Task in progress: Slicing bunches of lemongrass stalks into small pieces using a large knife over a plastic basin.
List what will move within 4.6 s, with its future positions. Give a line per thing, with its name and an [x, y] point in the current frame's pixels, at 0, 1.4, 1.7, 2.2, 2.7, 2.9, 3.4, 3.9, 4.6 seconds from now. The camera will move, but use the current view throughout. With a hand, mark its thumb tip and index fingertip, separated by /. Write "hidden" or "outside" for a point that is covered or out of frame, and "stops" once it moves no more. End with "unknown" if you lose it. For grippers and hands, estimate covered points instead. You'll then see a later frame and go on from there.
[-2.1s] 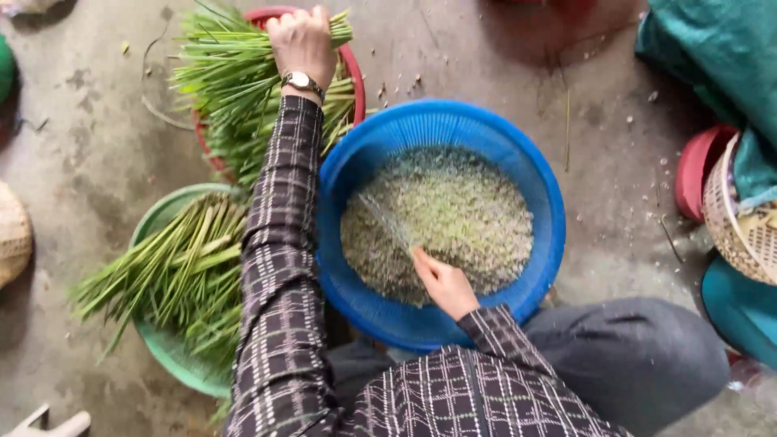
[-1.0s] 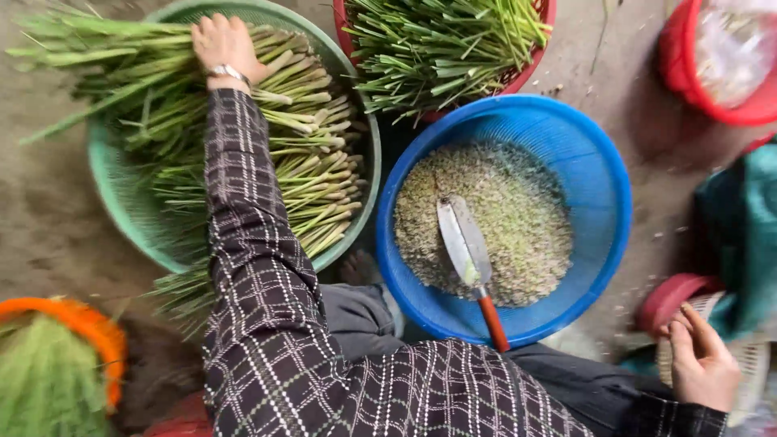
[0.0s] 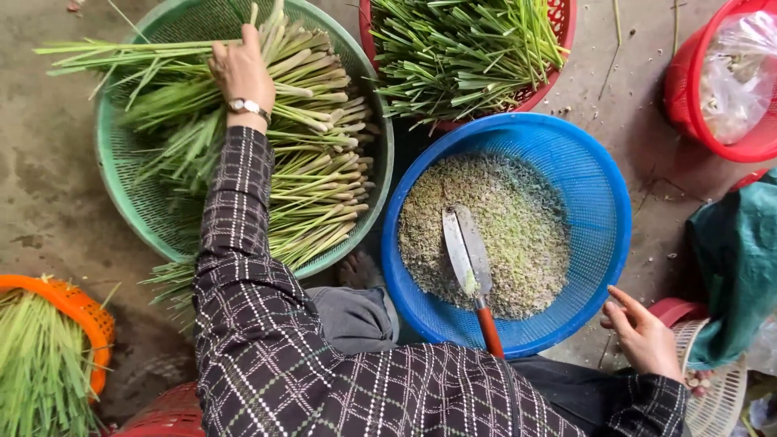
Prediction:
bunch of whole lemongrass stalks: [218, 75] [531, 300] [551, 309] [560, 320] [547, 274] [544, 275] [558, 270] [586, 304] [591, 313]
left hand: [253, 52]/[250, 31] [532, 258]/[563, 243] [564, 254]/[574, 237] [520, 305]/[529, 291] [515, 237]/[538, 217] [517, 239]/[538, 220] [538, 257]/[550, 244] [542, 273]/[558, 259] [531, 270]/[561, 247]
right hand: [609, 306]/[611, 291] [711, 369]/[731, 298] [586, 284]/[624, 243] [563, 283]/[622, 253] [550, 263]/[567, 261] [550, 262]/[564, 265] [627, 288]/[632, 283] [570, 277]/[585, 273] [624, 288]/[622, 292]

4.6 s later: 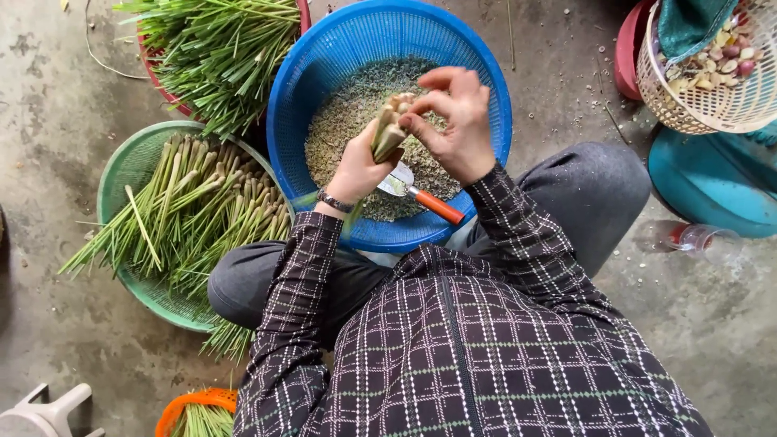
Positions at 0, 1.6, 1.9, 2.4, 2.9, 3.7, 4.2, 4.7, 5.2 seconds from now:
large knife with orange handle: [406, 186] [406, 186] [406, 186] [406, 186] [406, 186] [406, 186] [406, 186] [386, 173] [358, 169]
bunch of whole lemongrass stalks: [374, 155] [394, 170] [390, 171] [397, 179] [401, 179] [344, 163] [348, 170] [294, 183] [304, 212]
left hand: [400, 156]/[399, 122] [423, 181]/[418, 148] [420, 162]/[417, 156] [404, 174]/[420, 149] [394, 161]/[411, 154] [378, 152]/[379, 136] [392, 147]/[388, 133] [345, 160]/[334, 137] [344, 186]/[331, 169]
right hand: [400, 114]/[413, 116] [378, 160]/[379, 138] [387, 152]/[394, 88] [397, 130]/[404, 96] [408, 117]/[421, 90] [416, 106]/[396, 77] [377, 139]/[388, 130] [408, 206]/[402, 171] [388, 196]/[380, 184]

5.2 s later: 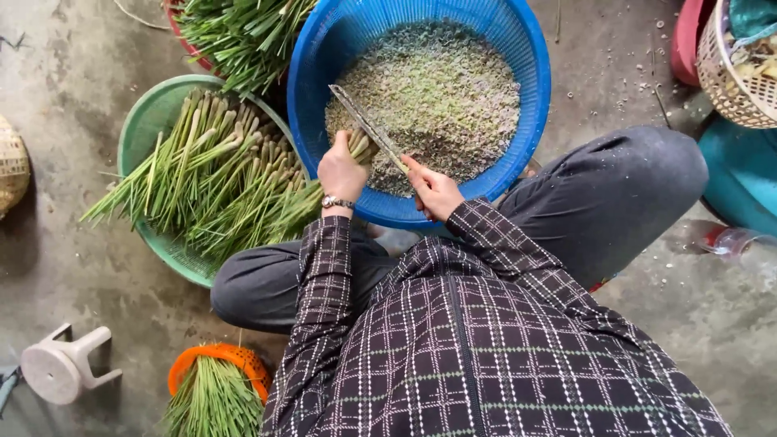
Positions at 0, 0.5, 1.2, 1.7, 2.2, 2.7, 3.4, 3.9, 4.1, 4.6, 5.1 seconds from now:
large knife with orange handle: [381, 141] [376, 139] [367, 141] [383, 142] [394, 133] [361, 160] [361, 140] [365, 137] [376, 135] [359, 149] [366, 129]
bunch of whole lemongrass stalks: [322, 182] [322, 176] [316, 185] [333, 193] [351, 204] [321, 178] [336, 195] [331, 172] [357, 184] [327, 177] [329, 194]
left hand: [366, 158]/[353, 138] [358, 151]/[351, 149] [349, 167]/[348, 152] [364, 168]/[364, 151] [379, 190]/[382, 173] [346, 166]/[344, 158] [353, 172]/[354, 160] [351, 164]/[351, 159] [373, 171]/[365, 161] [351, 170]/[349, 160] [362, 177]/[361, 163]
right hand: [412, 173]/[404, 159] [404, 178]/[398, 158] [394, 171]/[390, 171] [409, 165]/[404, 170] [404, 156]/[403, 170] [400, 181]/[396, 174] [389, 177]/[385, 171] [398, 171]/[397, 169] [400, 170]/[397, 172] [386, 179]/[382, 172] [394, 159]/[393, 171]

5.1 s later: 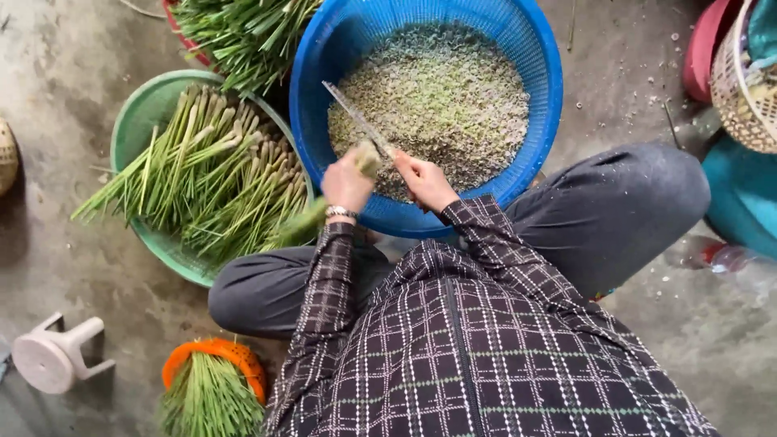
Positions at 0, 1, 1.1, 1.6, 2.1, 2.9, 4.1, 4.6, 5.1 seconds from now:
large knife with orange handle: [370, 131] [379, 139] [361, 166] [370, 138] [392, 135] [379, 123] [358, 161] [365, 147] [372, 139]
bunch of whole lemongrass stalks: [331, 194] [327, 197] [306, 188] [337, 207] [337, 203] [350, 217] [322, 179] [336, 186] [356, 199]
left hand: [365, 178]/[364, 164] [356, 178]/[357, 166] [338, 167]/[338, 158] [363, 184]/[365, 172] [366, 189]/[370, 174] [390, 202]/[380, 177] [344, 160]/[344, 156] [359, 162]/[359, 151] [370, 174]/[372, 162]
right hand: [397, 162]/[396, 173] [401, 170]/[398, 172] [401, 186]/[395, 181] [397, 170]/[394, 170] [404, 160]/[404, 163] [380, 179]/[396, 136] [391, 183]/[385, 174] [393, 178]/[388, 168] [396, 171]/[392, 168]

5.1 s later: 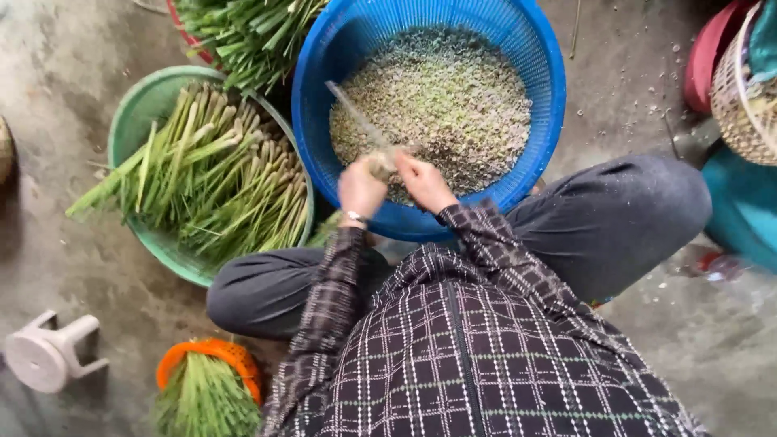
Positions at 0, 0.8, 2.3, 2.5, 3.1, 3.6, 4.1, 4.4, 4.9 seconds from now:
large knife with orange handle: [374, 134] [367, 134] [355, 160] [365, 132] [375, 140] [370, 155] [359, 141] [359, 152] [369, 136]
bunch of whole lemongrass stalks: [354, 194] [324, 164] [318, 172] [348, 182] [327, 196] [298, 162] [318, 194] [304, 185] [327, 199]
left hand: [370, 169]/[372, 157] [351, 150]/[351, 146] [352, 156]/[352, 151] [372, 168]/[373, 161] [360, 167]/[355, 158] [318, 139]/[316, 132] [359, 172]/[356, 167] [340, 159]/[337, 153] [361, 169]/[367, 160]

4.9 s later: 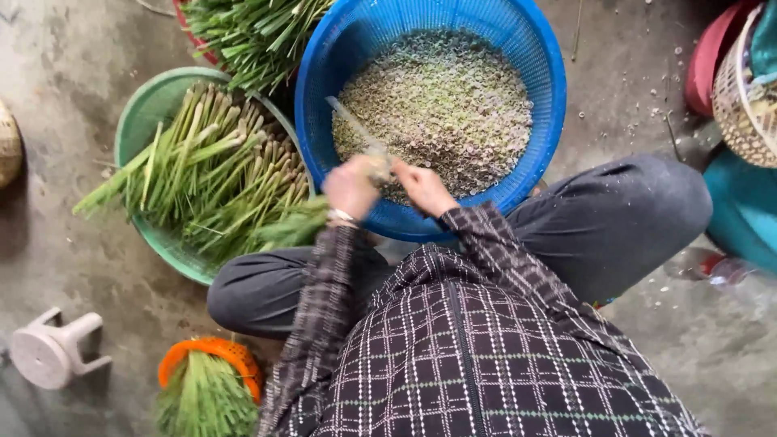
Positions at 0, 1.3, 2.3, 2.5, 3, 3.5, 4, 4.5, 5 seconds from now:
large knife with orange handle: [371, 141] [375, 153] [379, 145] [362, 164] [371, 148] [361, 155] [366, 151] stops
bunch of whole lemongrass stalks: [331, 203] [316, 188] [350, 200] [324, 179] [347, 201] [324, 178] [344, 194] [334, 183] [340, 186]
left hand: [365, 173]/[370, 164] [349, 167]/[352, 166] [370, 174]/[373, 168] [346, 163]/[345, 161] [372, 180]/[373, 175] [345, 153]/[344, 150] [363, 172]/[364, 168] [356, 163]/[353, 159] [365, 177]/[365, 166]

